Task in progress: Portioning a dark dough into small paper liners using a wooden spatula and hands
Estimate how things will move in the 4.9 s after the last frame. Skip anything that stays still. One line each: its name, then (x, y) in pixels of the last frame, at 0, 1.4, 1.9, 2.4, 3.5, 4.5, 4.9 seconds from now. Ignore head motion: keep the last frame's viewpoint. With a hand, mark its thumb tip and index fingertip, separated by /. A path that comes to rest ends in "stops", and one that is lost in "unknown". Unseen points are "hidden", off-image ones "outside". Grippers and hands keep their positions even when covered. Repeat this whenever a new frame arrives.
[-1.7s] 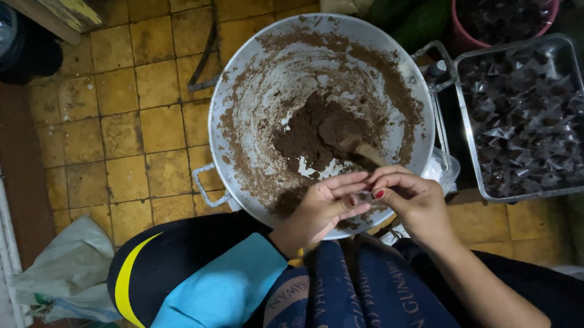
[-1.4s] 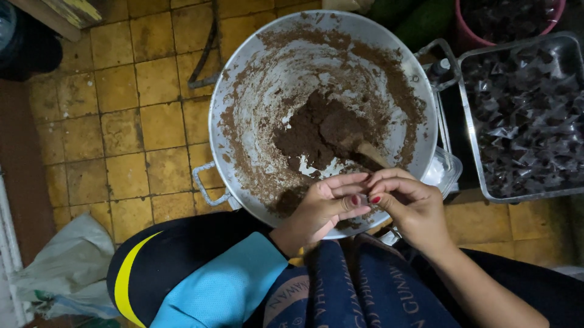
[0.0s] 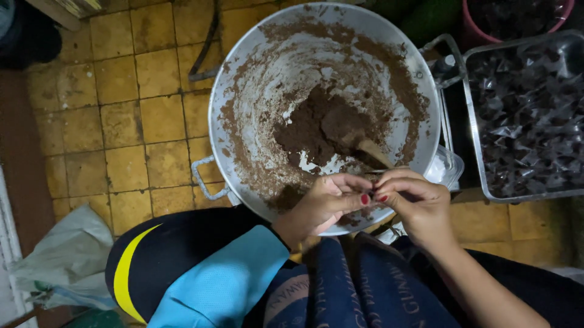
clear plastic wrapper filled with dark dough: (372, 195) (368, 186) (356, 184) (359, 191) (361, 188) stops
left hand: (367, 203)/(372, 188) (370, 196)/(364, 185) (349, 177)/(353, 176) (358, 184)/(360, 178) (363, 190)/(359, 184) (366, 193)/(363, 185) (364, 191)/(363, 186)
right hand: (376, 193)/(379, 192) (370, 184)/(371, 182) (357, 206)/(361, 172) (362, 200)/(364, 181) (364, 192)/(365, 180) stops

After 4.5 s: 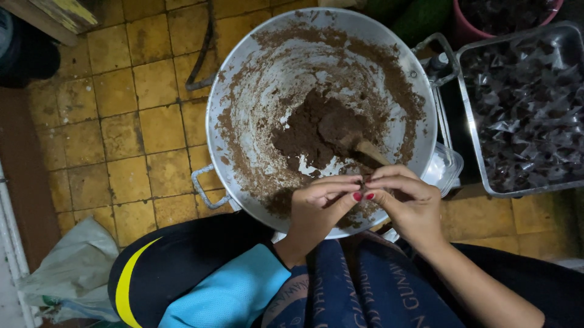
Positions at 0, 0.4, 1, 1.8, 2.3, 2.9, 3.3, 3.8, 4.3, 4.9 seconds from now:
left hand: (366, 195)/(362, 187) (363, 193)/(363, 188) (365, 190)/(365, 180) (362, 192)/(365, 187) (356, 188)/(358, 182) (362, 196)/(360, 183) stops

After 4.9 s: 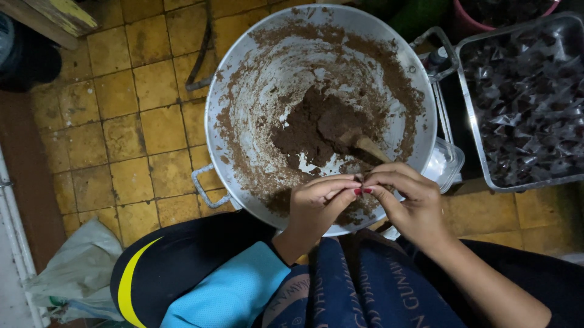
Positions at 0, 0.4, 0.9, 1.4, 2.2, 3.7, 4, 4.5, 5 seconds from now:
clear plastic wrapper filled with dark dough: (360, 185) (361, 186) (360, 183) (359, 182) (357, 177) (365, 193) (366, 188) (373, 188) (379, 185)
left hand: (357, 189)/(358, 183) (356, 192)/(353, 182) (358, 190)/(360, 181) (351, 187)/(353, 179) (352, 188)/(349, 183) (362, 197)/(360, 190) (357, 192)/(345, 175) (369, 188)/(369, 183) (377, 185)/(377, 180)
right hand: (365, 184)/(364, 181) (369, 190)/(370, 178) (362, 188)/(361, 179) (364, 199)/(368, 170) (356, 195)/(358, 188) (371, 193)/(368, 188) (385, 195)/(372, 173) (377, 192)/(374, 177) (379, 188)/(378, 181)

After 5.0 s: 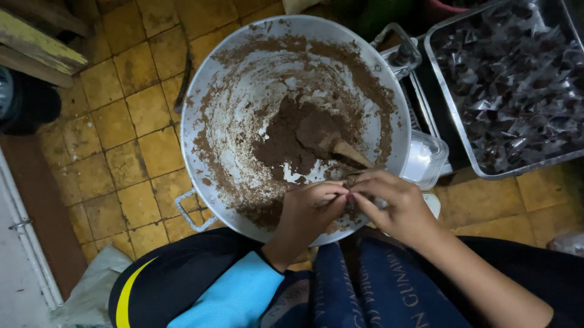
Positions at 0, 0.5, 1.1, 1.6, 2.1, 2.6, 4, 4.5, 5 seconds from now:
left hand: (348, 193)/(348, 188) (340, 195)/(344, 192) (349, 202)/(336, 189) (348, 198)/(344, 189) (348, 196)/(345, 191) (339, 190)/(340, 188) (341, 197)/(347, 191) (342, 195)/(346, 187) (342, 196)/(343, 189)
right hand: (351, 196)/(349, 189) (355, 200)/(344, 191) (356, 188)/(354, 185) (355, 187)/(356, 183) (353, 189)/(354, 186) (370, 187)/(364, 165) (351, 194)/(345, 183) (350, 195)/(346, 185) (353, 196)/(353, 185)

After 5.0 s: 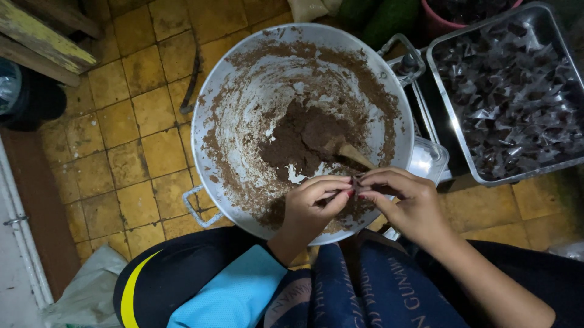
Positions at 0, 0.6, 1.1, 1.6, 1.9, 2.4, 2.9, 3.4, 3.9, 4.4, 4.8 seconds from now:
left hand: (350, 192)/(350, 186) (346, 192)/(346, 189) (347, 193)/(347, 190) (351, 195)/(354, 192) (349, 193)/(352, 191) (347, 194)/(350, 190) (350, 194)/(351, 191) (356, 203)/(359, 193) (319, 192)/(328, 209) (331, 196)/(337, 191) (337, 203)/(343, 197)
right hand: (360, 192)/(361, 181) (355, 202)/(367, 198) (370, 194)/(376, 188) (358, 193)/(355, 188) (360, 194)/(356, 183) (363, 194)/(361, 178) (358, 194)/(354, 188) (369, 202)/(357, 171) (469, 139)/(477, 112) (443, 134)/(426, 152) (404, 173)/(401, 170)

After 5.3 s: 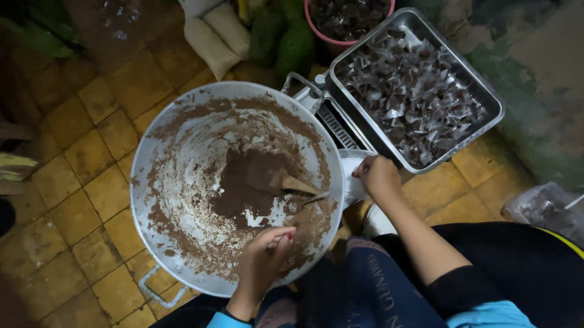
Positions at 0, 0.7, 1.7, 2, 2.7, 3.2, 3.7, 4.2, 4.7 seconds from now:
small clear plastic wrapper: (354, 179) (295, 233) (236, 213) (235, 213) (228, 209) (228, 212) (238, 208) (241, 207) (244, 203)
small metal spoon: (308, 200) (308, 200) (314, 199) (292, 206) (287, 213) (284, 214) (290, 209) (294, 215) (301, 197)
left hand: (285, 240)/(293, 230) (283, 231)/(282, 226) (228, 220)/(229, 212) (233, 221)/(229, 218) (217, 217)/(222, 202) (218, 221)/(222, 203) (227, 217)/(230, 200) (232, 216)/(233, 197) (231, 213)/(234, 194)
right hand: (366, 175)/(358, 177) (295, 223)/(295, 219) (325, 199)/(328, 196) (305, 218)/(300, 213) (299, 216)/(290, 213) (296, 214)/(292, 211) (300, 208)/(299, 207) (304, 209)/(305, 208) (313, 185)/(311, 188)

